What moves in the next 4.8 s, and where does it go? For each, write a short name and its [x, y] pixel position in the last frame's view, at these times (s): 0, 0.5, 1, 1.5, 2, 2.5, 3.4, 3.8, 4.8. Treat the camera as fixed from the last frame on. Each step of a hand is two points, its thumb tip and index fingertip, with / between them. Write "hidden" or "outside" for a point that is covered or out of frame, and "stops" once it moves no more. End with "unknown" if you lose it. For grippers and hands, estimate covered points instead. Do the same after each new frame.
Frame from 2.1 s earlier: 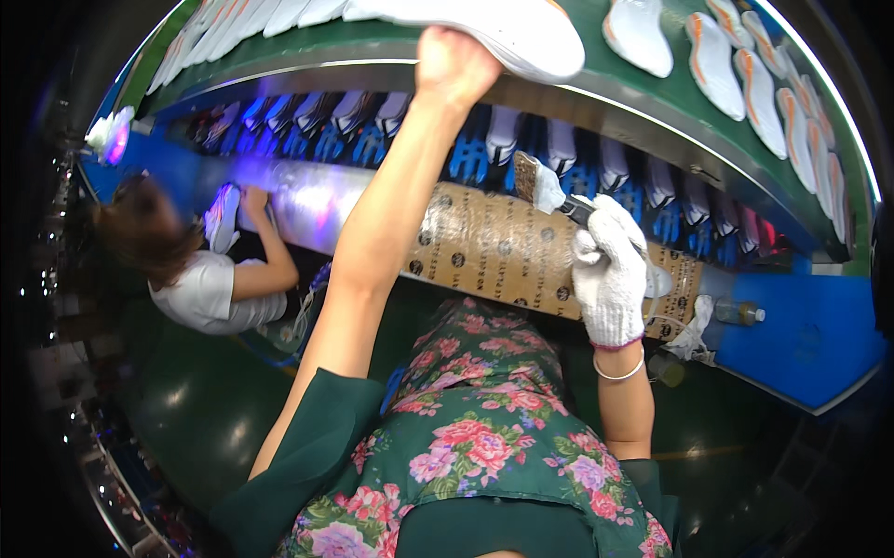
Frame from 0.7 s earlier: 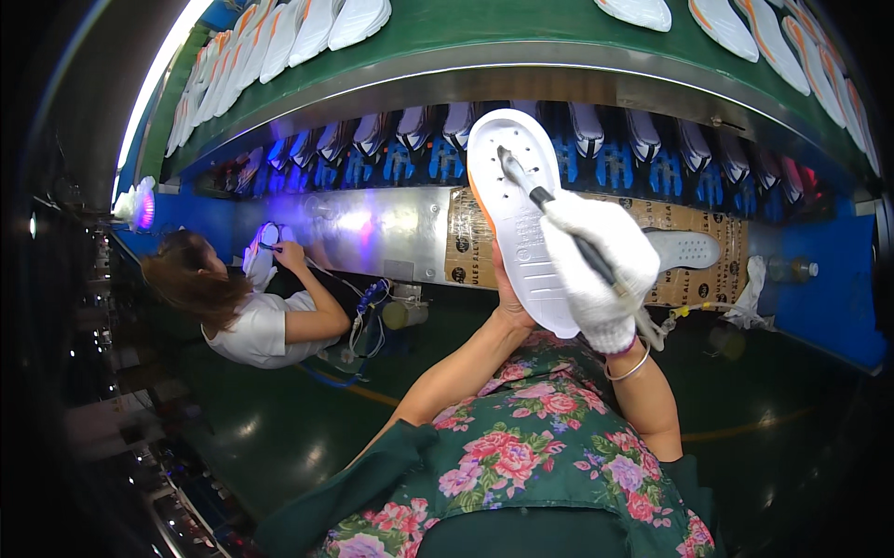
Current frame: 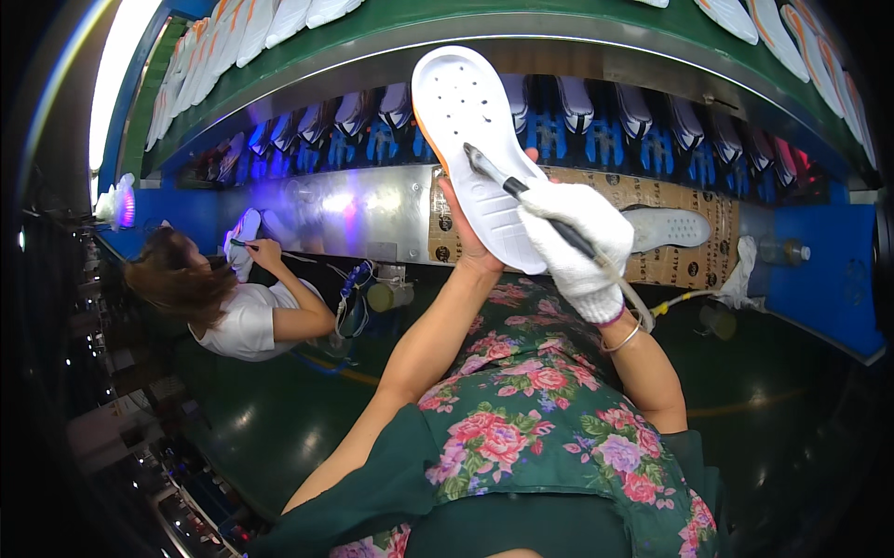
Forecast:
glue brush with black handle and tube: [514, 187] [487, 248] [499, 238] [483, 265] [507, 240] [584, 136] [586, 230] [560, 221] [478, 215]
white shoe sole with orange stripe: [479, 160] [470, 150] [508, 142] [549, 161] [549, 153] [531, 188] hidden hidden hidden
white shoe sole with orange stripe: hidden hidden hidden hidden hidden outside [322, 6] [321, 10] [454, 274]
left hand: [426, 180]/[507, 140] [411, 164]/[502, 128] [421, 145]/[526, 137] [440, 137]/[533, 146] [454, 137]/[529, 139] [478, 174]/[537, 169] outside [331, 40]/[332, 28] [431, 238]/[509, 245]
right hand: [525, 228]/[524, 209] [505, 276]/[493, 262] [506, 270]/[499, 256] [508, 300]/[487, 284] [517, 268]/[517, 253] [586, 174]/[585, 155] [604, 239]/[606, 225] [581, 227]/[582, 213] [498, 222]/[495, 209]

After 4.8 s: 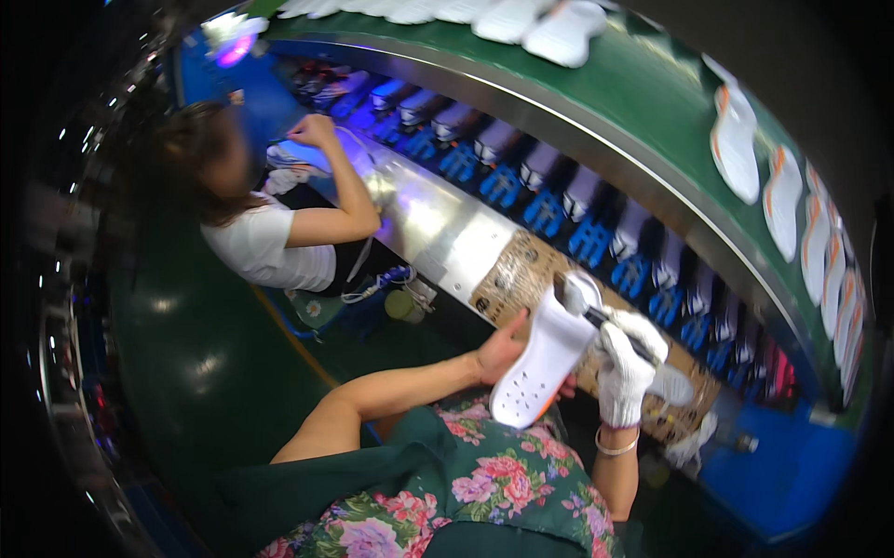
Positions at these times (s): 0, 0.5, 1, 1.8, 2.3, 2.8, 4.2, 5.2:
glue brush with black handle and tube: [595, 317] [606, 284] [561, 308] [532, 330] [542, 322] [523, 331] [637, 290] [626, 294]
white shoe sole with orange stripe: [549, 349] [572, 322] [572, 296] [555, 247] [577, 249] [585, 289] [607, 282] [601, 276]
left hand: [523, 302]/[576, 341] [537, 281]/[590, 305] [526, 255]/[580, 277] [491, 210]/[566, 258] [527, 196]/[593, 240] [595, 249]/[596, 279] [540, 260]/[607, 275] [550, 262]/[606, 270]
right hand: [606, 330]/[611, 320] [594, 315]/[600, 298] [561, 340]/[564, 325] [537, 361]/[539, 347] [536, 354]/[537, 335] [527, 363]/[518, 348] [636, 316]/[653, 301] [618, 323]/[632, 309]

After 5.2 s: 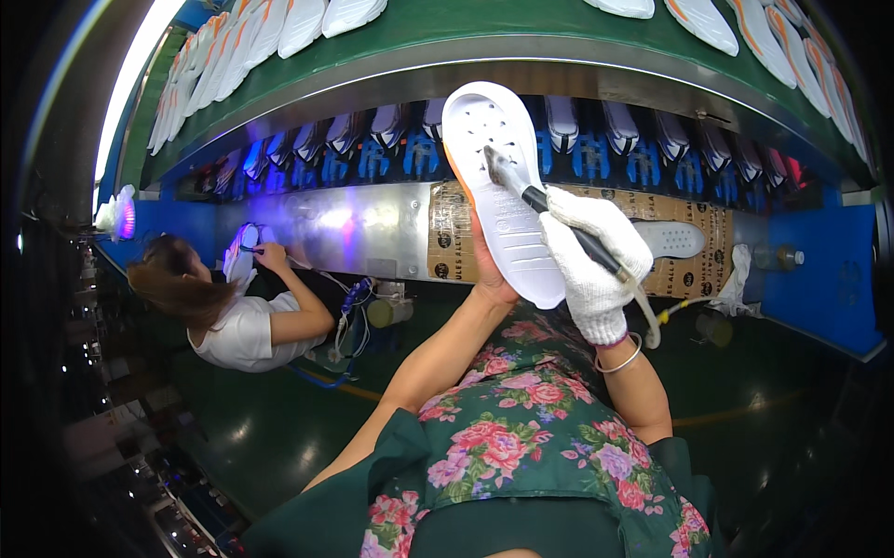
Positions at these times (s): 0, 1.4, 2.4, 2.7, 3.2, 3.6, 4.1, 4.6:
glue brush with black handle and tube: [535, 199] [502, 256] [510, 259] [541, 229] [624, 232] [570, 233] [552, 232] [558, 229]
white shoe sole with orange stripe: [503, 195] [515, 157] [531, 164] [525, 194] [476, 166] hidden hidden hidden
white shoe sole with orange stripe: [353, 14] [353, 14] [353, 14] [353, 14] [353, 14] [359, 20] [363, 24] [341, 206]
left hand: [461, 207]/[530, 177] [424, 171]/[532, 155] [440, 163]/[529, 158] [467, 184]/[525, 179] [374, 217]/[505, 157] outside [344, 48]/[344, 40] [252, 205]/[255, 182]
right hand: [545, 234]/[549, 211] [518, 288]/[511, 273] [523, 288]/[522, 270] [562, 240]/[559, 225] [633, 245]/[633, 223] [589, 242]/[590, 226] [571, 237]/[572, 223] [576, 236]/[578, 217]

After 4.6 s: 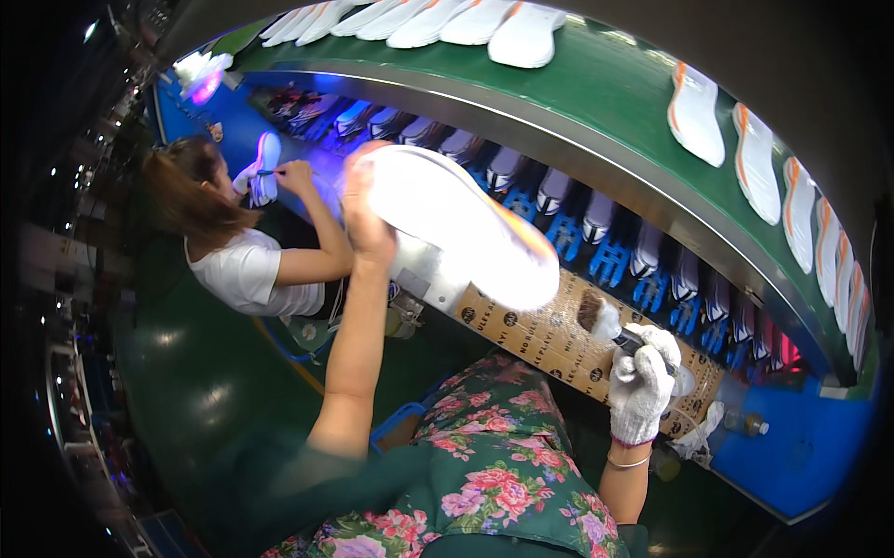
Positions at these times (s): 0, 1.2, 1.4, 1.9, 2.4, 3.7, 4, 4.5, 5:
glue brush with black handle and tube: [627, 340] [560, 309] [546, 308] [536, 324] [505, 343] [567, 328] [635, 287] [608, 285] [579, 284]
white shoe sole with orange stripe: [454, 223] [537, 321] [544, 310] [530, 279] [511, 248] [595, 202] [559, 121] [569, 280] [573, 293]
left hand: [374, 169]/[386, 149] [503, 280]/[564, 292] [503, 270]/[565, 281] [478, 244]/[560, 279] [458, 220]/[537, 255] [584, 152]/[634, 182] [487, 99]/[572, 94] [513, 265]/[583, 277] [535, 295]/[583, 297]
right hand: [638, 352]/[646, 338] [567, 332]/[576, 317] [548, 343]/[550, 328] [545, 349]/[548, 335] [514, 373]/[511, 360] [586, 342]/[585, 327] [652, 303]/[655, 283] [614, 307]/[628, 288] [573, 323]/[582, 299]

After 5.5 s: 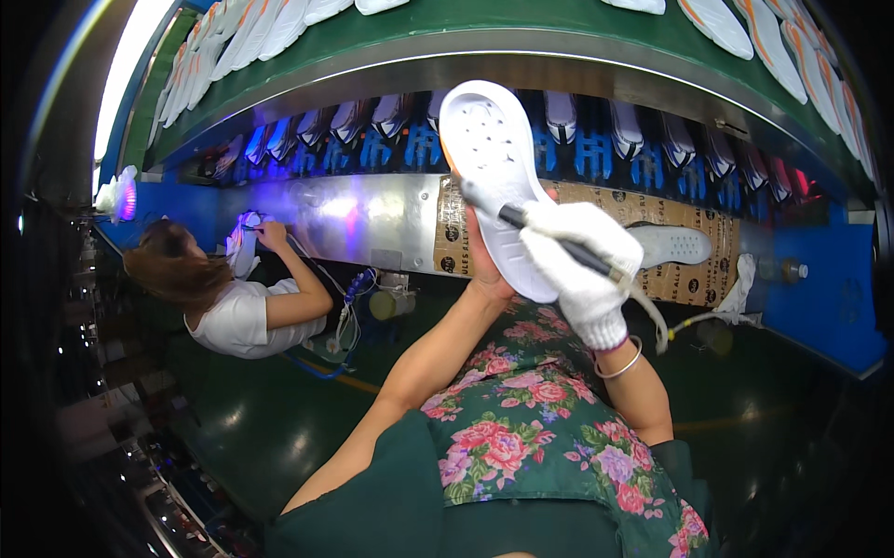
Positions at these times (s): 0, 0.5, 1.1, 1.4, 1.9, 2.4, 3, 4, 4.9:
glue brush with black handle and tube: [513, 215] [500, 215] [501, 236] [498, 264] [504, 265] [486, 280] [559, 178] [571, 233] [570, 228]
white shoe sole with orange stripe: [500, 190] [472, 163] [470, 153] [496, 159] [542, 176] [541, 171] [516, 199] hidden hidden
white shoe sole with orange stripe: [380, 4] hidden hidden hidden hidden hidden hidden hidden [393, 203]
left hand: [455, 206]/[529, 177] [434, 182]/[512, 156] [411, 173]/[499, 144] [418, 167]/[520, 151] [434, 157]/[529, 155] [431, 165]/[524, 158] [467, 192]/[531, 190] outside [284, 170]/[309, 142]
right hand: [534, 240]/[536, 219] [512, 255]/[506, 237] [514, 271]/[508, 252] [517, 288]/[512, 271] [521, 301]/[510, 284] [509, 304]/[500, 290] [569, 211]/[568, 190] [590, 240]/[591, 225] [585, 238]/[588, 220]

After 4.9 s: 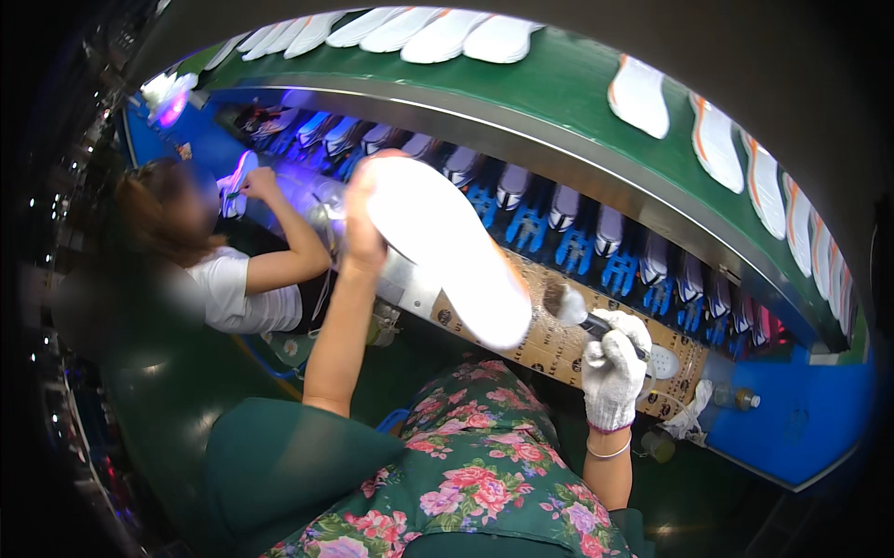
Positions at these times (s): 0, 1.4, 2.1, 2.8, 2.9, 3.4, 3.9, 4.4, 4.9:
glue brush with black handle and tube: [594, 325] [534, 273] [486, 317] [469, 338] [474, 335] [460, 346] [464, 346] [555, 308] [529, 322]
white shoe sole with orange stripe: [447, 248] [499, 301] [480, 272] [462, 250] [470, 249] [511, 273] [508, 317] [521, 289] [506, 305]
left hand: [372, 175]/[401, 160] [456, 267]/[519, 275] [430, 245]/[509, 263] [420, 225]/[496, 262] [424, 220]/[507, 254] [485, 232]/[527, 263] [538, 294]/[519, 302] [507, 263]/[540, 276] [463, 260]/[517, 277]
right hand: [603, 337]/[610, 323] [532, 299]/[541, 288] [496, 345]/[498, 329] [477, 368]/[475, 353] [474, 368]/[471, 353] [462, 380]/[457, 366] [469, 376]/[464, 365] [564, 323]/[568, 309] [539, 344]/[544, 333]

